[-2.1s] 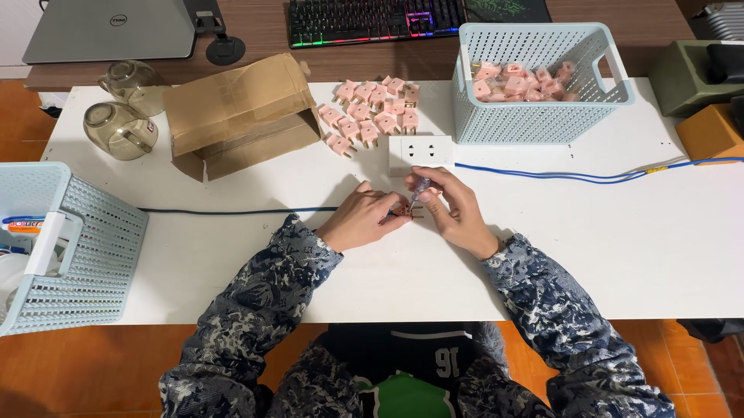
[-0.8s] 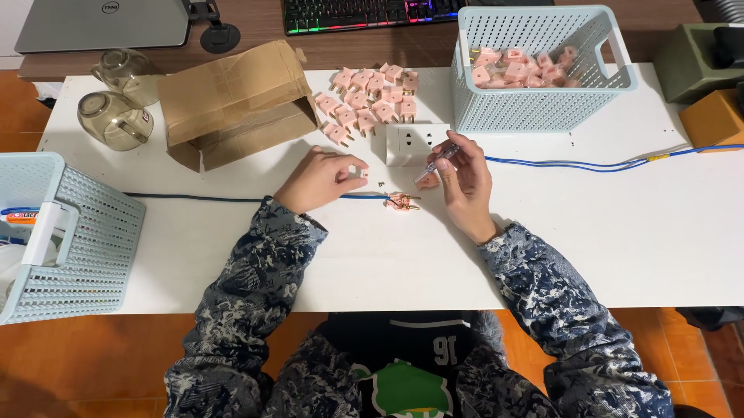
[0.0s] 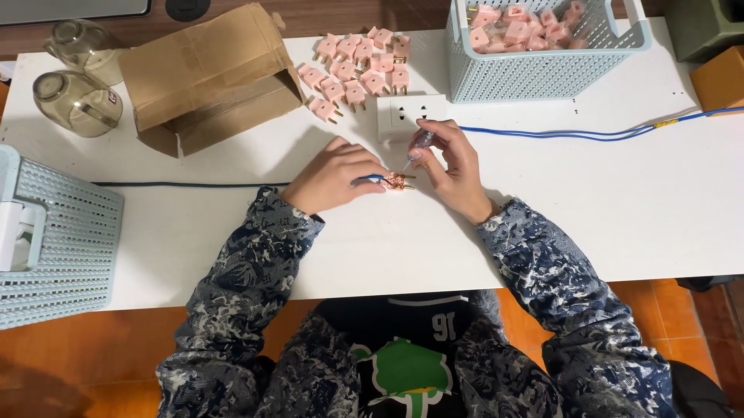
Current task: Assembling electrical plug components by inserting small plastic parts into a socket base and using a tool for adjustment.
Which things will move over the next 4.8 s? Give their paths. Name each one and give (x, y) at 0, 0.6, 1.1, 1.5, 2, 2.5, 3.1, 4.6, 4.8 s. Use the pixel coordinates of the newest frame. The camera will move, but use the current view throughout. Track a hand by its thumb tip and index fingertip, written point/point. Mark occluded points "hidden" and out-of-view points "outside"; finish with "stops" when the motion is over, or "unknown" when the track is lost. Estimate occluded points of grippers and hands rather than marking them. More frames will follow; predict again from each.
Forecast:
clear-handled screwdriver: (420, 145) (410, 150) (408, 155) (407, 155) (408, 159) stops
left hand: (384, 190)/(385, 176) (392, 191)/(392, 190) stops
right hand: (414, 151)/(420, 121) (401, 160)/(406, 128) (398, 165)/(397, 138) (409, 156)/(401, 136) (406, 162)/(398, 148) (413, 156)/(398, 139) (411, 158)/(397, 136) (401, 169)/(404, 140) (403, 170)/(402, 142)

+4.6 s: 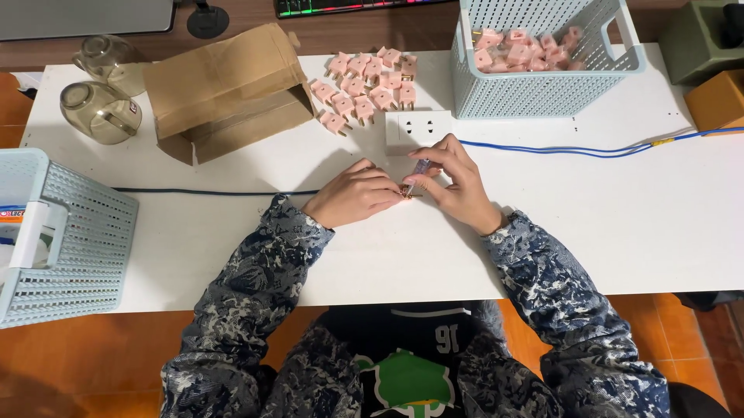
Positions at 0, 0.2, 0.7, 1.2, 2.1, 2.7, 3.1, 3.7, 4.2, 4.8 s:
clear-handled screwdriver: (418, 170) (418, 170) (417, 173) (417, 175) (418, 175) (417, 175) (417, 175) (427, 189) stops
right hand: (408, 178)/(411, 151) (409, 180)/(409, 153) (416, 177)/(407, 153) (412, 182)/(406, 164) (413, 182)/(405, 163) (412, 183)/(404, 163) (423, 167)/(409, 156) (404, 202)/(411, 191) stops

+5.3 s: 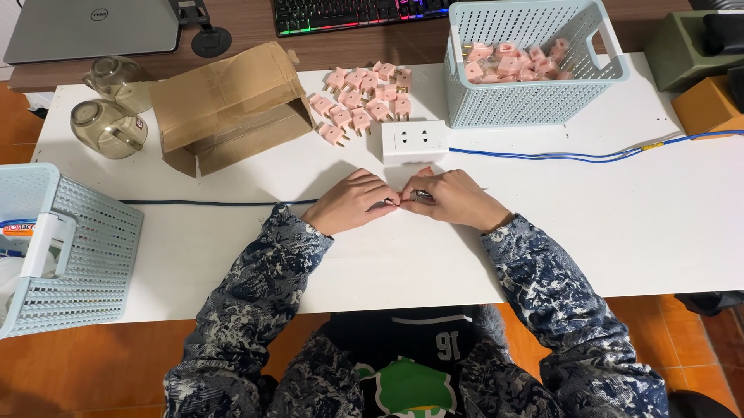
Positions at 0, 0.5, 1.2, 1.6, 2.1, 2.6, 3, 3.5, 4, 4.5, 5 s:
clear-handled screwdriver: (423, 195) (428, 187) (424, 190) (423, 189) (423, 190) (424, 188) (426, 187) (425, 192) (424, 191) (425, 192) (431, 172)
small pink cord clamp: hidden hidden hidden hidden hidden hidden hidden hidden hidden (355, 176) (388, 183)
left hand: (396, 206)/(393, 202) (397, 207)/(395, 200) (395, 208)/(396, 196) (395, 209)/(396, 196) (395, 209)/(396, 195) (394, 209)/(396, 194) (393, 210)/(397, 190) (390, 201)/(392, 189) (375, 192)/(385, 179) (353, 187)/(361, 161) (385, 195)/(390, 174)
right hand: (405, 206)/(408, 198) (406, 194)/(411, 186) (403, 196)/(408, 191) (403, 196)/(407, 189) (405, 196)/(407, 190) (405, 197)/(408, 189) (407, 197)/(408, 188) (400, 207)/(404, 189) (402, 206)/(407, 187) (403, 209)/(405, 186) (424, 184)/(405, 166)

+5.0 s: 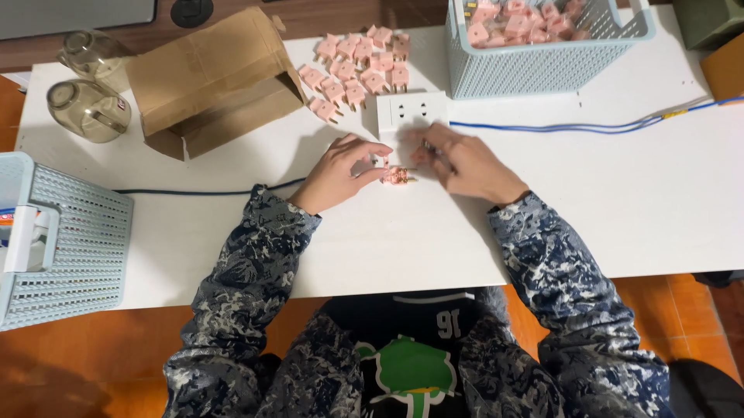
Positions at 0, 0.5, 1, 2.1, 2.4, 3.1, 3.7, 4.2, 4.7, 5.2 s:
clear-handled screwdriver: (430, 149) (430, 129) (431, 127) (420, 142) (422, 141) (420, 144) (413, 160) (410, 158) (412, 152) (413, 152)
left hand: (383, 174)/(388, 152) (404, 184)/(407, 168) (404, 188)/(408, 164) (404, 184)/(399, 168) (403, 183)/(399, 170) stops
right hand: (423, 162)/(403, 143) (423, 138)/(416, 104) (423, 133)/(425, 99) (419, 146)/(411, 119) (419, 146)/(415, 119) (421, 147)/(408, 121) (416, 162)/(394, 141) (402, 172)/(393, 153) (410, 155)/(402, 131) (407, 152)/(405, 133)

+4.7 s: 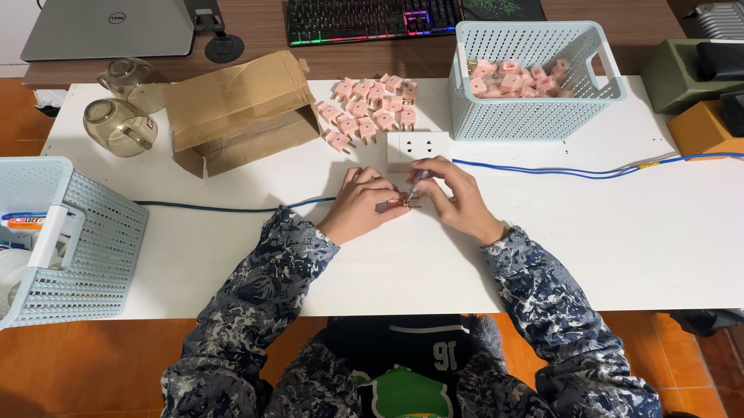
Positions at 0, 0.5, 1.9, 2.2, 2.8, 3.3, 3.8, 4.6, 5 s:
clear-handled screwdriver: (418, 181) (419, 181) (413, 180) (456, 147) (441, 187) (440, 186) (443, 186) (437, 193) (435, 201)
pink plug cover: (427, 185) (427, 185) (427, 185) (427, 185) (425, 187) (423, 187) (423, 188) (406, 188) (404, 185)
left hand: (406, 211)/(400, 202) (406, 211)/(400, 202) (405, 212)/(397, 201) (407, 211)/(408, 191) (407, 206)/(408, 187) (406, 207)/(405, 190) (406, 208)/(404, 193) (402, 194)/(399, 185) (395, 185)/(391, 187)
right hand: (416, 184)/(410, 162) (414, 181)/(413, 164) (410, 184)/(414, 165) (456, 152)/(460, 130) (415, 189)/(416, 176) (419, 194)/(420, 182) (426, 199)/(423, 179) (405, 202)/(410, 181) (407, 199)/(410, 180)

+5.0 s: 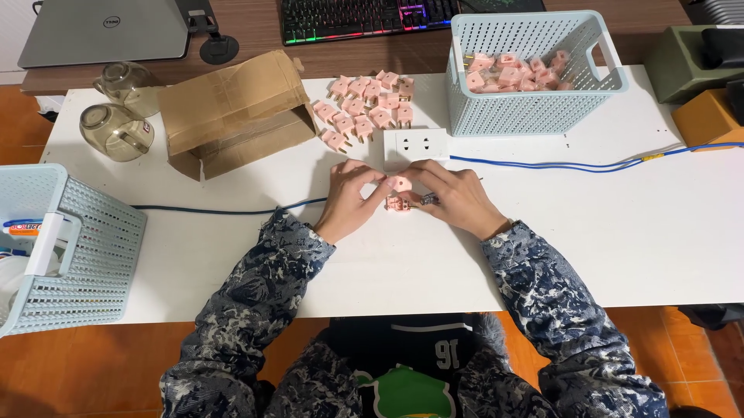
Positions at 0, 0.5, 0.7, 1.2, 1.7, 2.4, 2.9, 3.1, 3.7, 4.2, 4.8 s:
clear-handled screwdriver: (432, 199) (432, 199) (431, 202) (427, 205) (426, 207) (426, 190) (405, 203) (403, 202) (413, 183) (420, 174) (425, 174)
pink plug base with metal prongs: (398, 203) (397, 206) (397, 204) (399, 203) (396, 199) (369, 154) (369, 151) (370, 150) (383, 168) (388, 174) (389, 171)
pink plug cover: (401, 183) (401, 193) (401, 197) (402, 200) (397, 197) (369, 153) (370, 150) (371, 150) (384, 166) (388, 172) (390, 168)
left hand: (392, 183)/(388, 185) (390, 215)/(392, 172) (391, 208)/(394, 174) (393, 211)/(396, 173) (398, 210)/(395, 171) (362, 161)/(365, 138) (363, 162)/(365, 135) (363, 163)/(365, 136) (381, 177)/(390, 153) (383, 179)/(391, 158) (386, 179)/(394, 152)
right hand: (405, 198)/(407, 178) (407, 204)/(406, 185) (405, 208)/(404, 190) (403, 212)/(402, 192) (403, 211)/(400, 191) (405, 183)/(398, 176) (386, 199)/(384, 191) (387, 200)/(386, 193) (393, 184)/(394, 176) (395, 178)/(401, 163) (391, 172)/(395, 156)

